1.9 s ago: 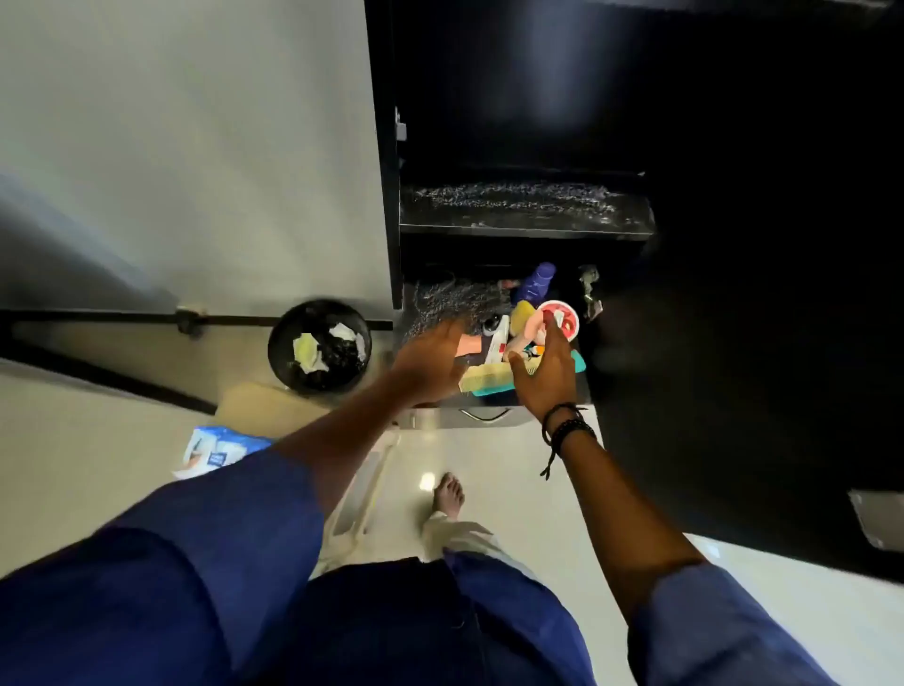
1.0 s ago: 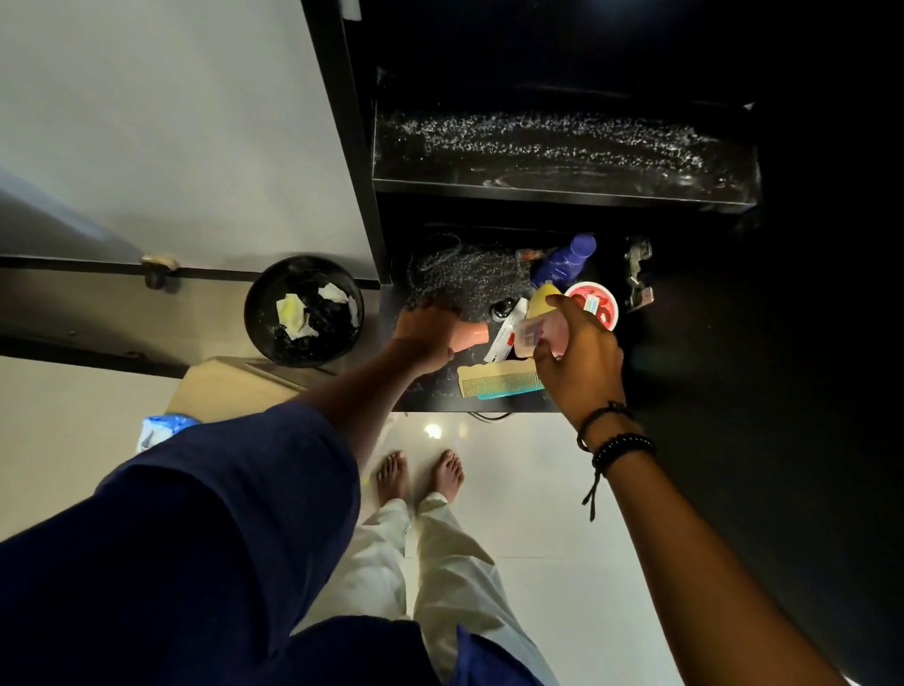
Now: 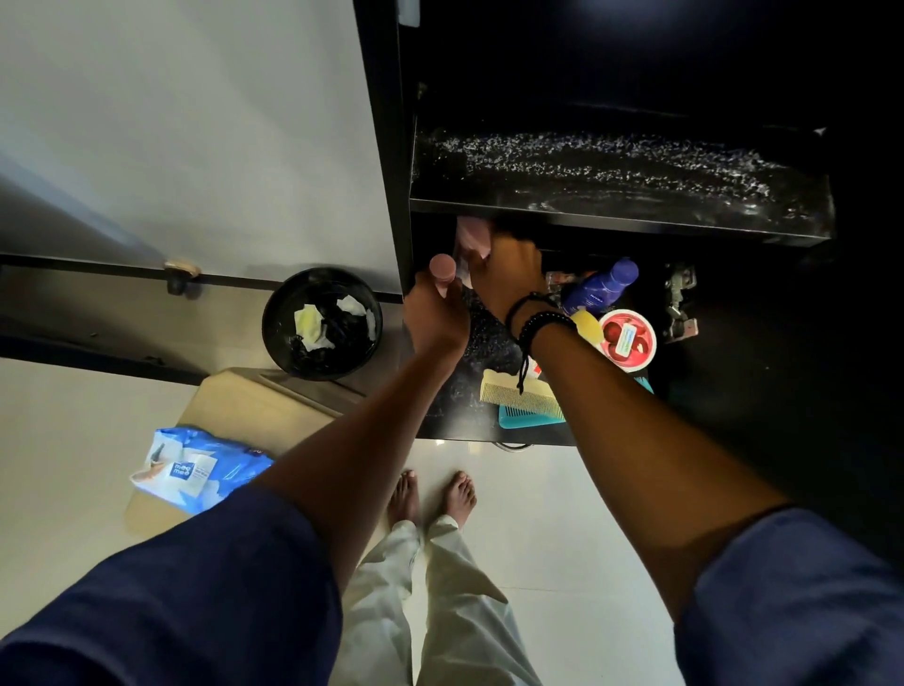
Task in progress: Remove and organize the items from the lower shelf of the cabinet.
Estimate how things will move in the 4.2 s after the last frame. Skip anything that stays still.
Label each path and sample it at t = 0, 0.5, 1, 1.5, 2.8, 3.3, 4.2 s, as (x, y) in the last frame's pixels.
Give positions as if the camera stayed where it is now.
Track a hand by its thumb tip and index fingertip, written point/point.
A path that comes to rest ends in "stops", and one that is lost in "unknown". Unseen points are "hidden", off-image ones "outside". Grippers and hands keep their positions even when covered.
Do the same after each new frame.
small pink bottle: (444, 272) (435, 256) stops
dark blue bottle: (603, 286) (603, 286) (596, 289) (509, 297) (427, 305) (430, 311) (430, 312)
yellow tube: (586, 327) (586, 327) (586, 327) hidden (494, 292) (454, 285) (463, 288)
left hand: (456, 279)/(440, 278) (462, 281)/(443, 279) (470, 317)/(440, 282) (516, 324)/(499, 270) (445, 315)/(424, 301) (447, 333)/(422, 302) (450, 333)/(415, 291)
right hand: (476, 246)/(491, 252) (486, 269)/(505, 228) (600, 288)/(609, 256) (512, 322)/(523, 269) (496, 299)/(506, 273) (468, 285)/(465, 271) (572, 277)/(567, 262)

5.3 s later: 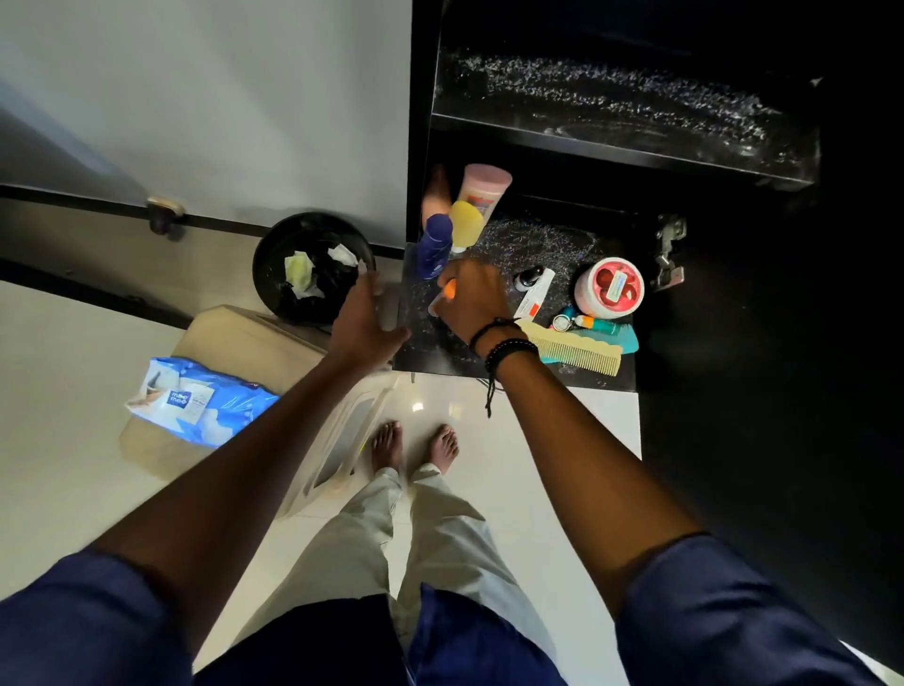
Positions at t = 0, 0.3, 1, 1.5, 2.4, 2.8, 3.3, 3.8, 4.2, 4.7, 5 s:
slim orange-capped bottle: (445, 294) (418, 306) (422, 313) (422, 313) (422, 313) (422, 313) (423, 315) (410, 303) stops
small black dropper bottle: (528, 277) (528, 277) (497, 286) (523, 274) (456, 260) stops
cream yellow comb: (568, 348) (568, 348) (568, 348) (568, 348) (568, 348) (525, 337) (518, 321) (447, 310) stops
teal comb: (600, 337) (600, 337) (600, 337) (600, 337) (600, 337) (600, 337) (600, 337) (600, 337) (539, 349) (522, 321) (453, 313)
left hand: (413, 331)/(385, 282) (392, 343)/(400, 307) (395, 331)/(407, 293) (411, 318)/(411, 282) (389, 338)/(402, 298) (395, 349)/(388, 313) (438, 330)/(416, 290) (426, 299)/(427, 283) (431, 306)/(426, 281) (428, 297)/(420, 283) (416, 309)/(414, 283)
right hand: (445, 300)/(443, 291) (428, 301)/(421, 299) (491, 303)/(504, 269) (517, 273)/(516, 263) (536, 322)/(538, 305) (530, 347)/(536, 323) (518, 324)/(524, 322) (443, 316)/(449, 327) (527, 352)/(542, 334) (515, 310)/(524, 323) (451, 301)/(453, 313)

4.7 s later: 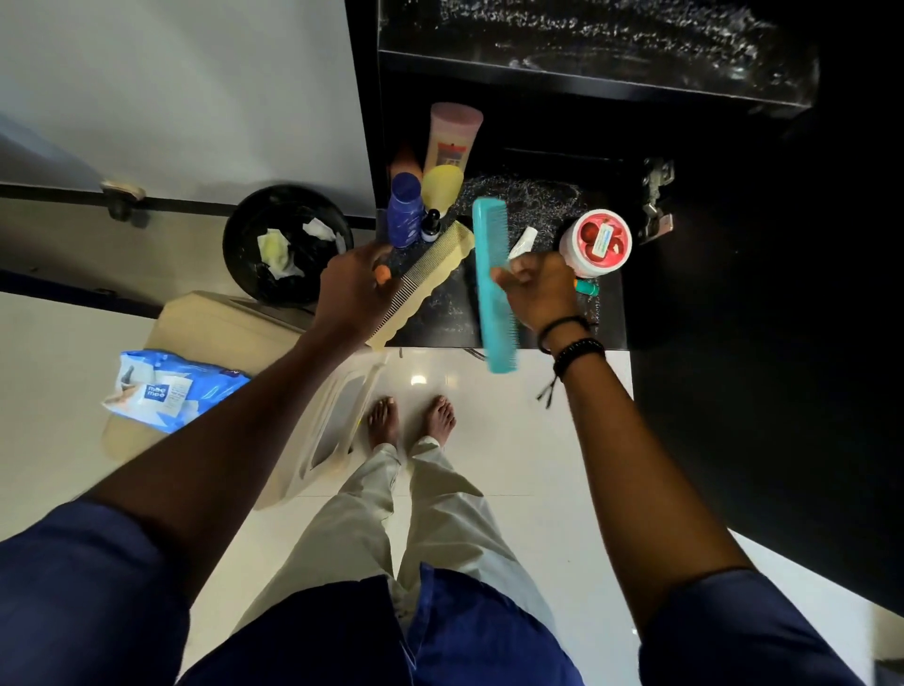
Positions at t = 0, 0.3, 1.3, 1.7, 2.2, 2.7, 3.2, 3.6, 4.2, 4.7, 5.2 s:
teal comb: (494, 284) (421, 282) (426, 272) stops
round jar with red lid: (596, 243) (596, 243) (591, 227) (491, 168) stops
teal and orange lip balm with key ring: (586, 287) (586, 287) (586, 287) (586, 287) (586, 287) (559, 276) (535, 267) (440, 289) (401, 300) (399, 289) (397, 291)
white ointment tube: (523, 245) (523, 245) (523, 245) (523, 245) (523, 245) (523, 245) (523, 245) (523, 245) (515, 259) (493, 254) (461, 266)
left hand: (402, 267)/(393, 252) (391, 280)/(387, 252) (400, 263)/(395, 246) (403, 266)/(395, 245) (404, 273)/(398, 250) (408, 272)/(399, 244) (405, 279)/(391, 247) (425, 314)/(403, 280) (402, 312)/(390, 315) (402, 300)/(387, 303) (402, 311)/(384, 301)
right hand: (496, 273)/(506, 286) (429, 269)/(431, 282) (559, 250)/(613, 196) (464, 193)/(504, 151) (519, 208)/(563, 163) (544, 291)/(541, 273) (528, 253)/(528, 258) (472, 246)/(472, 246) (509, 264)/(522, 269) (476, 266)/(481, 283) (472, 264)/(484, 278)

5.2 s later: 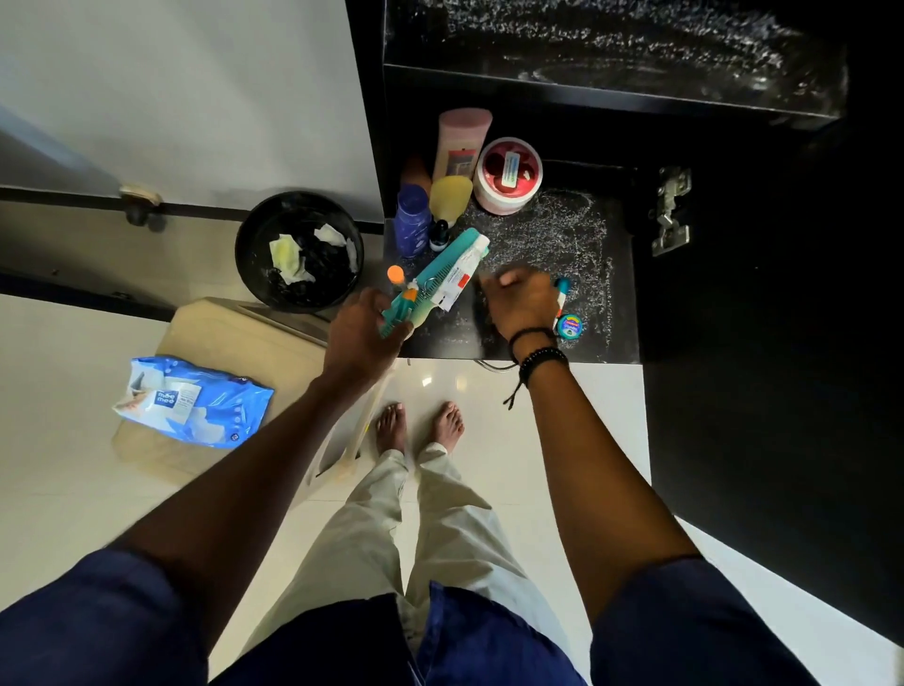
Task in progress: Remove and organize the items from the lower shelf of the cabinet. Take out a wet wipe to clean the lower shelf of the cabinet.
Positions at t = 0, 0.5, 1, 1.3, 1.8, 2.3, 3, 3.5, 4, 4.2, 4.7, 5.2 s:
small white tube with teal cap: (561, 293) (544, 306) (460, 300) (438, 303) stops
small Vicks balm jar: (569, 327) (569, 327) (569, 327) (566, 330) (489, 294) (466, 298) stops
left hand: (409, 323)/(391, 312) (434, 336)/(427, 331) (447, 319)/(444, 315) (430, 326)/(431, 325) (400, 317)/(395, 319) (399, 325)/(377, 310) (246, 415)/(206, 391) (199, 459)/(180, 435) (205, 459)/(180, 432) (201, 457)/(167, 433) stops
right hand: (481, 275)/(493, 289) (539, 300)/(571, 287) (475, 291)/(484, 297) (549, 332)/(563, 312) (473, 300)/(485, 292) (451, 311)/(473, 290) (254, 400)/(261, 355) (202, 440)/(201, 422) (200, 424)/(207, 419) (207, 422)/(213, 416) (239, 443)/(228, 441) (199, 417)/(211, 418)

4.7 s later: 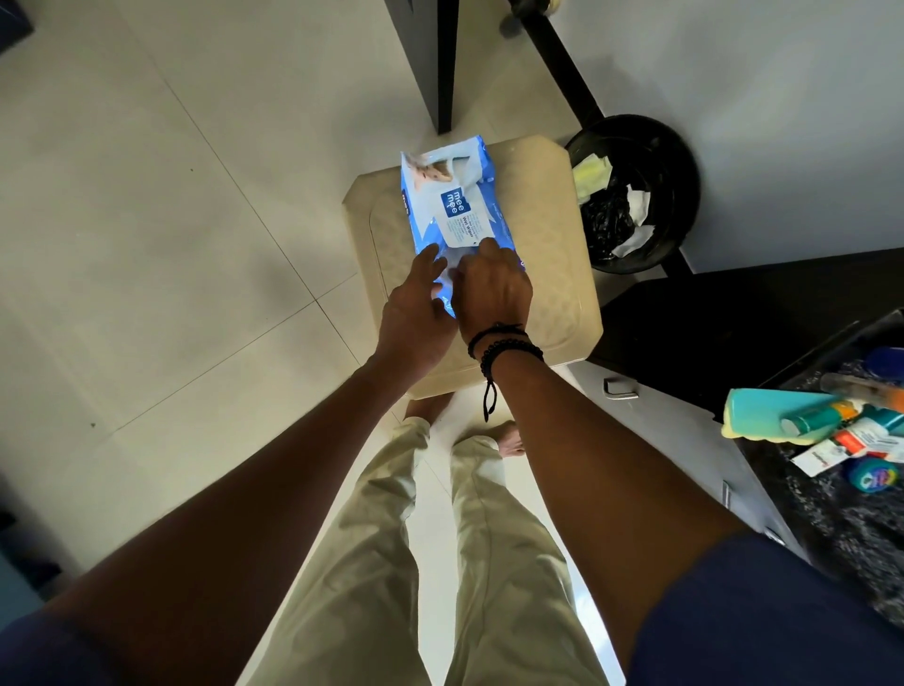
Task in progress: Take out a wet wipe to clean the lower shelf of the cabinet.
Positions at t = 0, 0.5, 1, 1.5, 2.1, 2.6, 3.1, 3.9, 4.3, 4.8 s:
white wet wipe: hidden hidden hidden (464, 243) (491, 230) (521, 225) (602, 248) outside outside outside
left hand: (437, 303)/(435, 245) (437, 296)/(434, 246) (439, 307)/(439, 257) (449, 309)/(455, 277) (452, 284)/(452, 241) (484, 250)/(483, 215) (574, 238)/(554, 226) outside outside outside
right hand: (455, 312)/(458, 303) (468, 256)/(471, 267) (462, 265)/(463, 257) (471, 222)/(473, 237) (518, 210)/(528, 210) (554, 183)/(527, 177) (617, 261)/(637, 200) outside outside outside

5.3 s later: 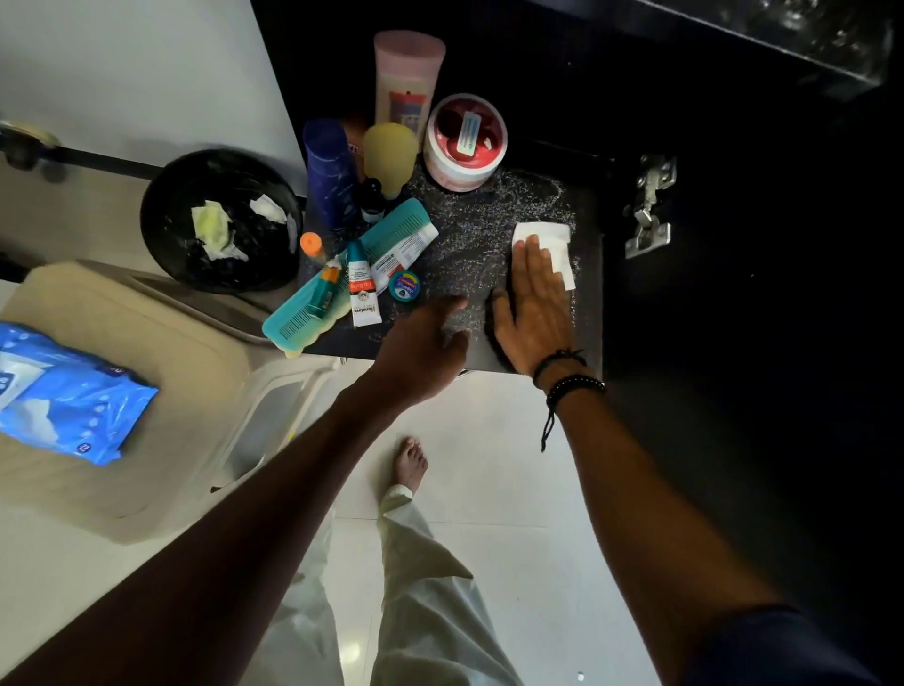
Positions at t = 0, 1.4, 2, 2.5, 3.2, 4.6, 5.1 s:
white wet wipe: (544, 250) (582, 338) (594, 317) (594, 301) (555, 220) (530, 262) (533, 324)
left hand: (464, 334)/(465, 299) (431, 363)/(454, 322) (423, 364)/(451, 319) (440, 356)/(466, 314) (455, 338)/(475, 294) (405, 389)/(431, 333) (395, 399)/(422, 341)
right hand: (501, 289)/(521, 243) (525, 363)/(569, 326) (526, 334)/(581, 310) (535, 326)/(578, 297) (523, 253)/(542, 208) (493, 291)/(513, 250) (491, 354)/(517, 312)

